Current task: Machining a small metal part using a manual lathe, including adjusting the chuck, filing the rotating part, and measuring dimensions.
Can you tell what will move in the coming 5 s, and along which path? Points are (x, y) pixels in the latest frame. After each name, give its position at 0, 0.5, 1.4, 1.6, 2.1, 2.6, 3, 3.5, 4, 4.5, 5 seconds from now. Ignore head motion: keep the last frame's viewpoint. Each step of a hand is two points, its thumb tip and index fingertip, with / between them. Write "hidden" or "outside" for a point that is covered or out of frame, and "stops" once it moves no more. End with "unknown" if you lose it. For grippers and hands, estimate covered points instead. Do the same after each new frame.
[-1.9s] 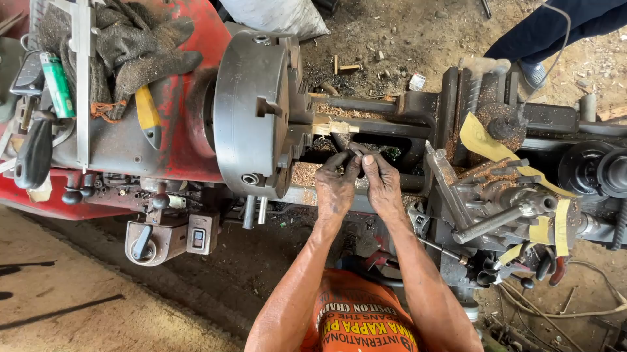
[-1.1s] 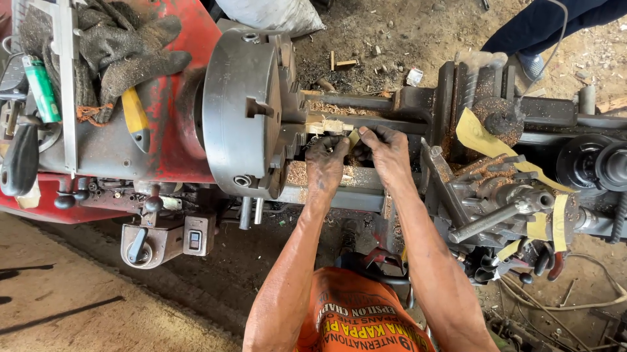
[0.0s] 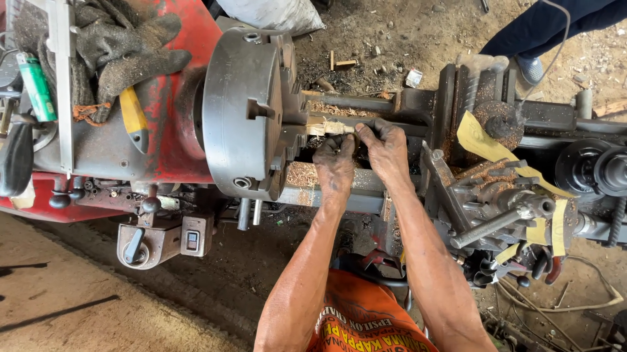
left hand: (352, 134)/(351, 139) (350, 136)/(349, 136) (346, 134)/(348, 139) (346, 135)/(348, 139) (347, 136)/(349, 137) (334, 134)/(346, 133) (347, 137)/(341, 130) (354, 132)/(353, 135) stops
right hand: (360, 125)/(360, 133) (358, 128)/(357, 127) (354, 131)/(350, 126) (355, 130)/(348, 124) (355, 144)/(347, 126) (349, 124)/(348, 124) (347, 120)/(347, 123) (358, 117)/(359, 113) (351, 130)/(356, 130) (355, 133)/(359, 132) (352, 133)/(352, 128)

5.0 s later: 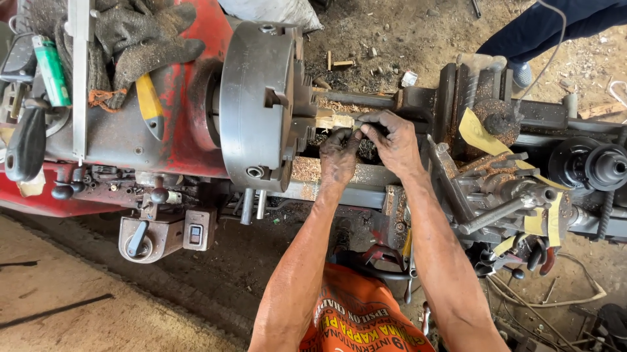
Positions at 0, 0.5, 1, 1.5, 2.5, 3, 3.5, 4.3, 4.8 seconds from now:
small brass bushing: (357, 126) (358, 125) (358, 121) (362, 127) (371, 138) (366, 123) (367, 125) (365, 124) (358, 122)
left hand: (360, 131)/(358, 135) (358, 128)/(359, 131) (351, 131)/(361, 131) (365, 166)/(362, 141) (352, 141)/(363, 128) (349, 135)/(359, 124) (348, 135)/(359, 125) (356, 134)/(359, 118) (285, 233)/(278, 229)
right hand: (361, 126)/(361, 122) (364, 132)/(359, 124) (362, 119)/(361, 118) (355, 117)/(362, 130) (367, 143)/(378, 128) (361, 127)/(366, 117) (361, 131)/(364, 120) (358, 123)/(360, 124) (365, 118)/(360, 142)

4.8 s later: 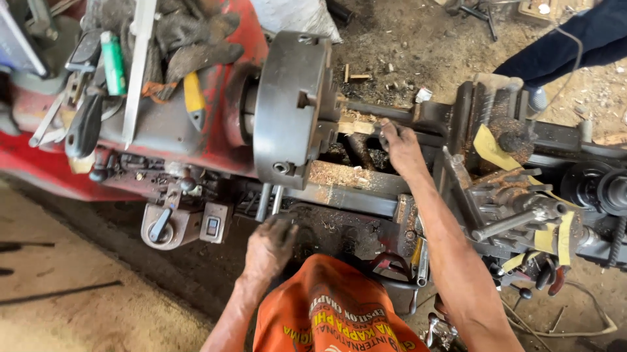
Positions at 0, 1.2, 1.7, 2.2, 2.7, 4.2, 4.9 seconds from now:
blue-grey rotary switch lever: (160, 225) (160, 225) (160, 225) (160, 225) (142, 229) (153, 224) (157, 225)
left hand: (301, 228)/(295, 224) (220, 235)/(203, 223) (202, 252)/(190, 246) (195, 238)/(184, 234) (169, 230)/(156, 225) (159, 229)/(139, 226) (332, 246)/(326, 224)
right hand: (385, 124)/(378, 147) (376, 118)/(378, 141) (370, 117)/(375, 141) (374, 118)/(377, 141) (374, 119)/(376, 137) (375, 124)/(375, 133) (344, 229)/(348, 219)

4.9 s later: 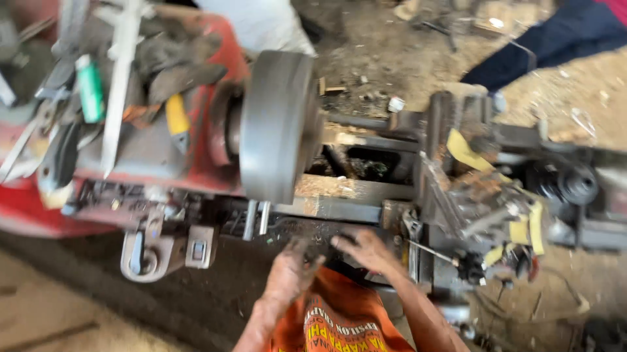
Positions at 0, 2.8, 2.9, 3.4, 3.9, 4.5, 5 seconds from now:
small brass bushing: hidden hidden hidden outside (323, 263) (471, 251) (526, 290)
black impeller with steel shaft: (471, 267) (489, 313) (491, 316) (468, 328) (445, 339) outside outside
right hand: (333, 240)/(336, 231) (463, 317)/(485, 292) (465, 321)/(486, 296) unknown

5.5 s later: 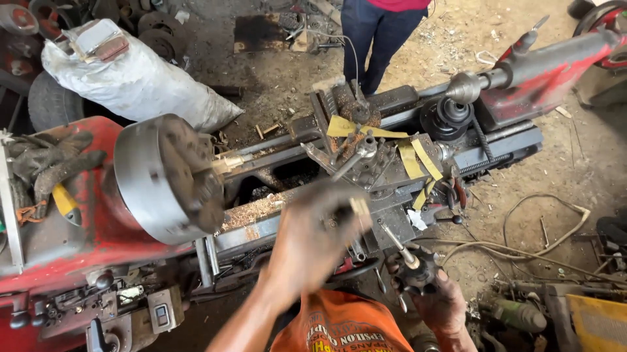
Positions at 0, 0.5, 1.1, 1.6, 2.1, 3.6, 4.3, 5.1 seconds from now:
small brass bushing: (359, 206) (325, 224) (291, 242) (310, 250) (312, 254) (308, 279) (307, 277) hidden
black impeller with steel shaft: (416, 270) (412, 262) (385, 251) (371, 250) (370, 252) (358, 269) (352, 266) (357, 260)
left hand: (367, 221)/(365, 206) (319, 299)/(320, 265) (296, 253)/(294, 233) (316, 251)/(309, 233) (314, 260)/(312, 246) (314, 292)/(302, 285) (315, 285)/(305, 267) (304, 277)/(300, 265)
right hand: (441, 273)/(416, 253) (435, 266)/(411, 246) (397, 248)/(381, 226) (380, 250)/(366, 222) (378, 248)/(366, 222) (364, 270)/(348, 248) (355, 266)/(341, 237) (358, 258)/(348, 235)

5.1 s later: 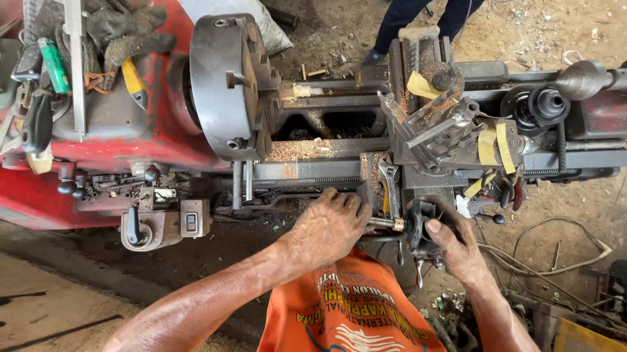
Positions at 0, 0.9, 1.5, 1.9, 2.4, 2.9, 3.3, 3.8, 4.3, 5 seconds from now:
small brass bushing: hidden hidden (357, 243) (334, 222) (311, 202) (293, 185) (310, 185) (298, 166) (294, 156) (339, 100)
black impeller with steel shaft: (420, 227) (411, 235) (411, 240) (402, 255) (403, 244) (448, 218) (453, 203) (452, 199) (445, 193) (445, 193)
left hand: (362, 227)/(359, 215) (359, 234)/(354, 222) (364, 248)/(352, 241) (375, 275)/(359, 267) (348, 232)/(342, 243) (308, 187)/(296, 194) (316, 186)/(318, 181) (306, 171)/(300, 161) (301, 161)/(298, 148) (319, 104)/(323, 84)
right hand: (429, 225)/(413, 200) (418, 228)/(401, 211) (416, 250)/(399, 221) (401, 272)/(393, 230) (396, 253)/(398, 223) (447, 213)/(448, 205) (457, 201)/(461, 196) (451, 187)/(475, 192) (365, 186)/(368, 177) (333, 104)/(335, 98)

